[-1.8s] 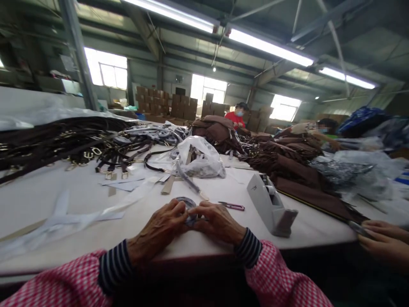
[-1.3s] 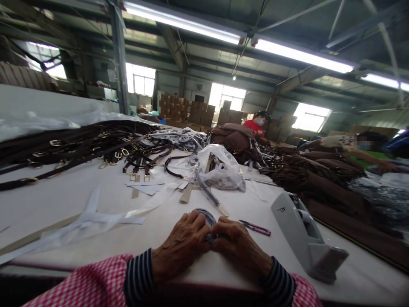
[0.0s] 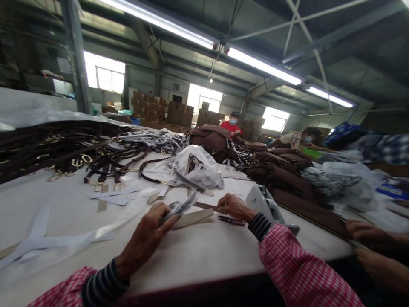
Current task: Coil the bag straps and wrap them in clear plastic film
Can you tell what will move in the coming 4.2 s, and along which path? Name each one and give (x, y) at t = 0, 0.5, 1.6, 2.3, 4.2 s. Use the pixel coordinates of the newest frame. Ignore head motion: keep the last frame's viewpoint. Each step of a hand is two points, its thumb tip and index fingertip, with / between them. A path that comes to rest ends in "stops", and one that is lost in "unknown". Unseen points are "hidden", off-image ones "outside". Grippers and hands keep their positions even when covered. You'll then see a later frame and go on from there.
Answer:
coiled strap in clear film: (179, 209) (175, 200) (170, 211) (169, 211) (171, 214)
thin cardboard strip: (204, 206) (205, 207) (210, 198) (206, 195) hidden
left hand: (179, 214)/(173, 222) (178, 194)/(176, 193) (168, 201)/(172, 198) (165, 202)/(172, 199) (173, 204)/(174, 200)
right hand: (219, 210)/(219, 215) (212, 215)/(215, 216) (218, 207)/(216, 192) (206, 205)/(208, 200) (201, 193)/(204, 195)

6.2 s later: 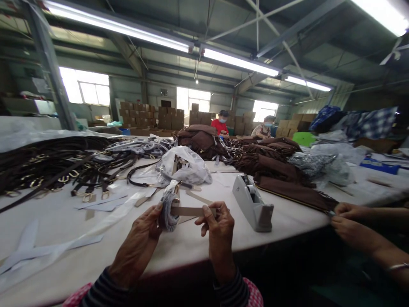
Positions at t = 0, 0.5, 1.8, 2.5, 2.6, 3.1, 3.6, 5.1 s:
coiled strap in clear film: (169, 207) (168, 208) (205, 226) (203, 226) (203, 226) (202, 224) (200, 223) (193, 217)
cardboard band strip: (187, 211) (180, 219) (209, 247) hidden hidden hidden hidden hidden
left hand: (172, 208)/(171, 199) (170, 202)/(173, 208) (212, 217)/(207, 233) (211, 255)/(210, 242) (211, 252)/(209, 241) (211, 246)/(210, 239) (207, 246)/(207, 243) (195, 231)/(199, 232)
right hand: (204, 203)/(208, 209) (185, 220)/(185, 222) unknown

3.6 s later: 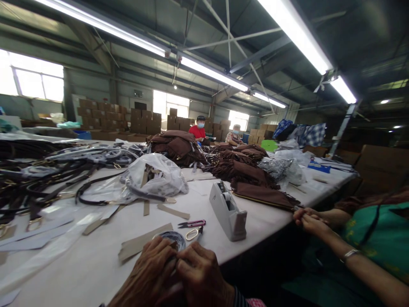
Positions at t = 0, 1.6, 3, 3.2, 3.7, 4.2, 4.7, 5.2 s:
coiled strap in clear film: (173, 243) (164, 237) (162, 230) (163, 232) (165, 232) (165, 232) (166, 233) (166, 240)
left hand: (180, 271)/(180, 266) (166, 254)/(171, 255) (169, 249)/(171, 253) (169, 248)/(169, 255) (169, 248)/(170, 254) (169, 248)/(170, 257) (168, 249)/(167, 257) (165, 256)/(168, 250)
right hand: (179, 272)/(176, 275) (166, 259)/(172, 246) (168, 249)/(168, 246) (169, 246)/(166, 246) (173, 248)/(165, 245) (172, 249)/(169, 249) (167, 254)/(169, 255) (170, 268)/(167, 246)

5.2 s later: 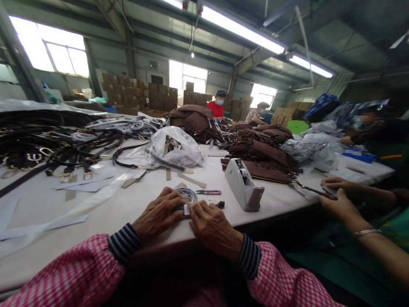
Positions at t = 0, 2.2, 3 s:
coiled strap in clear film: (186, 200) (183, 176) (177, 180)
left hand: (186, 211)/(188, 208) (180, 180)/(179, 182) (181, 179)/(181, 183)
right hand: (190, 220)/(187, 204) (254, 202)/(259, 211) (181, 175)/(187, 184)

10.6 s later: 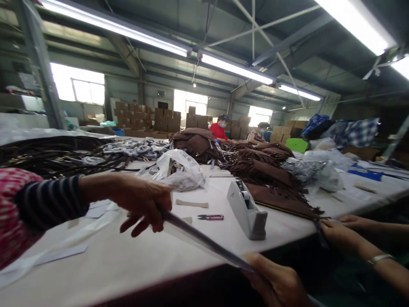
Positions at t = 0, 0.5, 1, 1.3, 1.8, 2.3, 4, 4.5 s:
long strap in clear film sleeve: (204, 241) (188, 194) (193, 228) (193, 236) (190, 234) (199, 274) (199, 237) hidden
left hand: (159, 235)/(152, 232) (134, 153)/(138, 155) (189, 233)/(177, 237) (187, 257)/(173, 252) (150, 244)/(137, 258) (161, 265)/(148, 275) unknown

